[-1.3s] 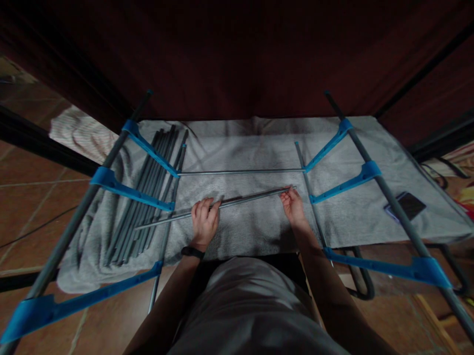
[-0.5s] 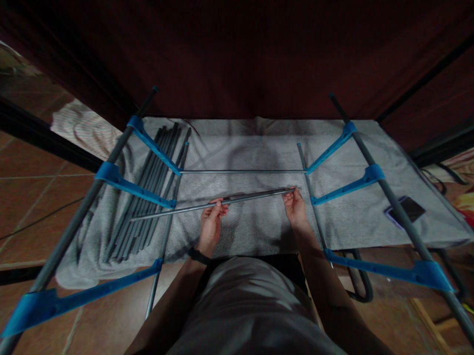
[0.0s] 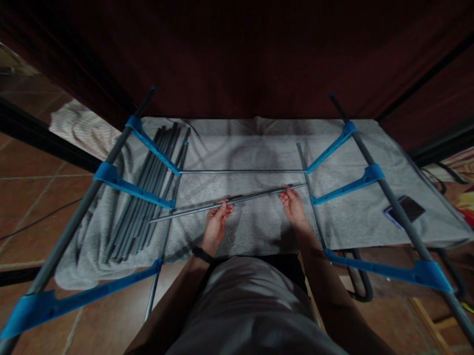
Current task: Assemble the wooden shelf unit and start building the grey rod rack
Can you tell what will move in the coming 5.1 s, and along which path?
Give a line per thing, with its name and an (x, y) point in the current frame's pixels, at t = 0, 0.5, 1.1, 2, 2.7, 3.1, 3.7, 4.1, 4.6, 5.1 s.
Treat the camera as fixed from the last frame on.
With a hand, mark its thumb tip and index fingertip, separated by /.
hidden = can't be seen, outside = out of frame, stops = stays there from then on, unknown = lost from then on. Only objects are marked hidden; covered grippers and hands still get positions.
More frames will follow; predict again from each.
grey metal rod: (233, 201) (237, 196) (245, 194) (250, 190) (255, 190) (259, 190) (263, 189) (266, 189) (269, 189) (270, 189)
left hand: (227, 203)/(228, 204) (205, 198)/(209, 201) (216, 195)/(220, 199) (195, 189)/(198, 196) (194, 189)/(198, 197) (186, 192)/(195, 194) (193, 190)/(197, 197) (198, 191)/(198, 198) (202, 193)/(200, 193) (204, 192)/(202, 196)

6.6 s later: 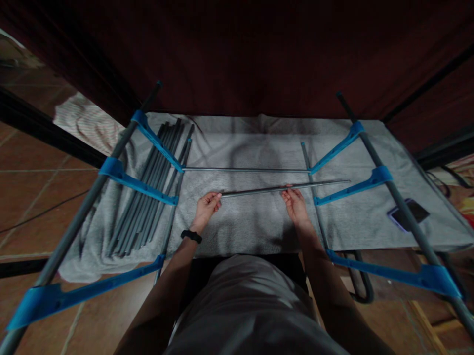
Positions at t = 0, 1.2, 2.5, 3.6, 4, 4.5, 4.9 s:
grey metal rod: (281, 187) (280, 189) (267, 189) (263, 189) (259, 190) (254, 189) (252, 189)
left hand: (223, 195)/(220, 202) (224, 197)/(220, 197) (205, 189)/(205, 193) (201, 187)/(201, 196) (206, 190)/(203, 193) (206, 189)/(202, 194) (202, 187)/(201, 193)

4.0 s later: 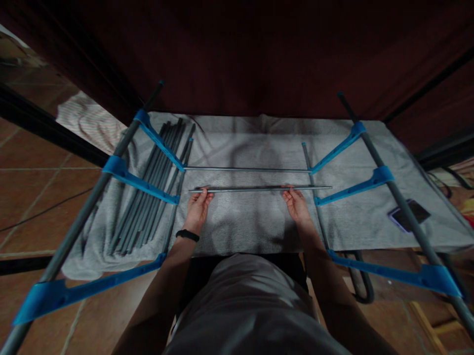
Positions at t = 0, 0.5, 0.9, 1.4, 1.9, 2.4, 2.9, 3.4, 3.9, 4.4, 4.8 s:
grey metal rod: (260, 189) (255, 189) (253, 189) (248, 189) (244, 189) (240, 189) (237, 188) (235, 187) (233, 188) (230, 188) (228, 188)

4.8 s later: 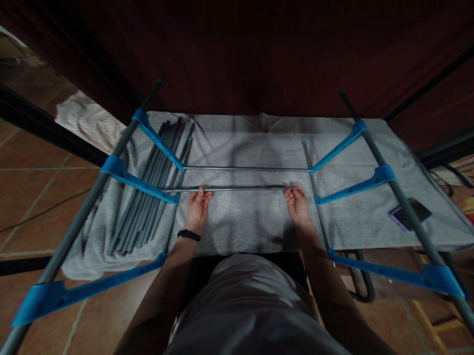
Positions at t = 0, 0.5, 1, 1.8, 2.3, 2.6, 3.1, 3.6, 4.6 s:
grey metal rod: (228, 187) (227, 187) (231, 188) (237, 187) (242, 188) (251, 187) (256, 187) (258, 187) (256, 191)
left hand: (203, 186)/(202, 192) (197, 185)/(202, 189) (198, 185)/(201, 190) (210, 188)/(208, 194) (195, 185)/(201, 189) (207, 187)/(206, 194) (196, 185)/(202, 190) (202, 186)/(203, 193) (188, 188)/(198, 190)

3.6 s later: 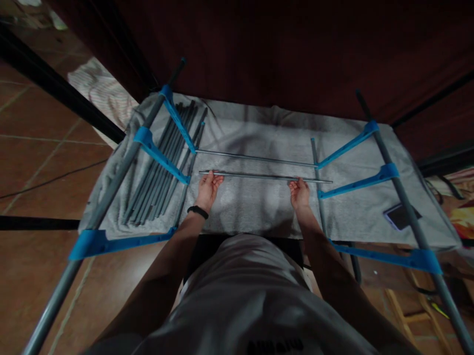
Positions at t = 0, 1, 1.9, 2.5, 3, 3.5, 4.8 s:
grey metal rod: (267, 177) (264, 180) (271, 178) (276, 181) (280, 180) (279, 179) (263, 178)
left hand: (213, 170)/(214, 177) (200, 170)/(210, 174) (218, 174)/(217, 174) (223, 185)/(228, 182) (221, 191)/(231, 184) (222, 187)/(227, 182) unknown

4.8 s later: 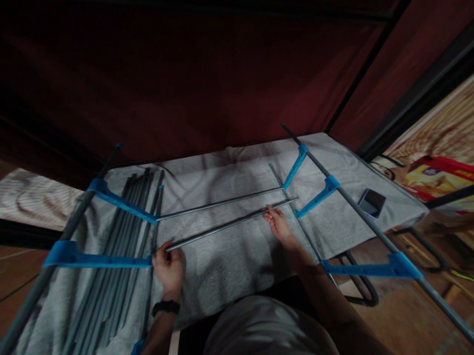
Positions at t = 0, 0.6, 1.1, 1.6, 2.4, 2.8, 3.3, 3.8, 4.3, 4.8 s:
grey metal rod: (237, 221) (237, 221) (238, 220) (235, 219) (226, 222) (225, 222) (224, 221) (215, 219) (191, 212) (181, 193)
right hand: (268, 207)/(273, 212) (269, 207)/(274, 211) (269, 207)/(274, 213) (267, 209)/(272, 212) (270, 208)/(273, 210) (270, 207)/(274, 211) (271, 206)/(274, 213) (270, 206)/(273, 210) (260, 212)/(263, 213) (251, 216)/(250, 221)

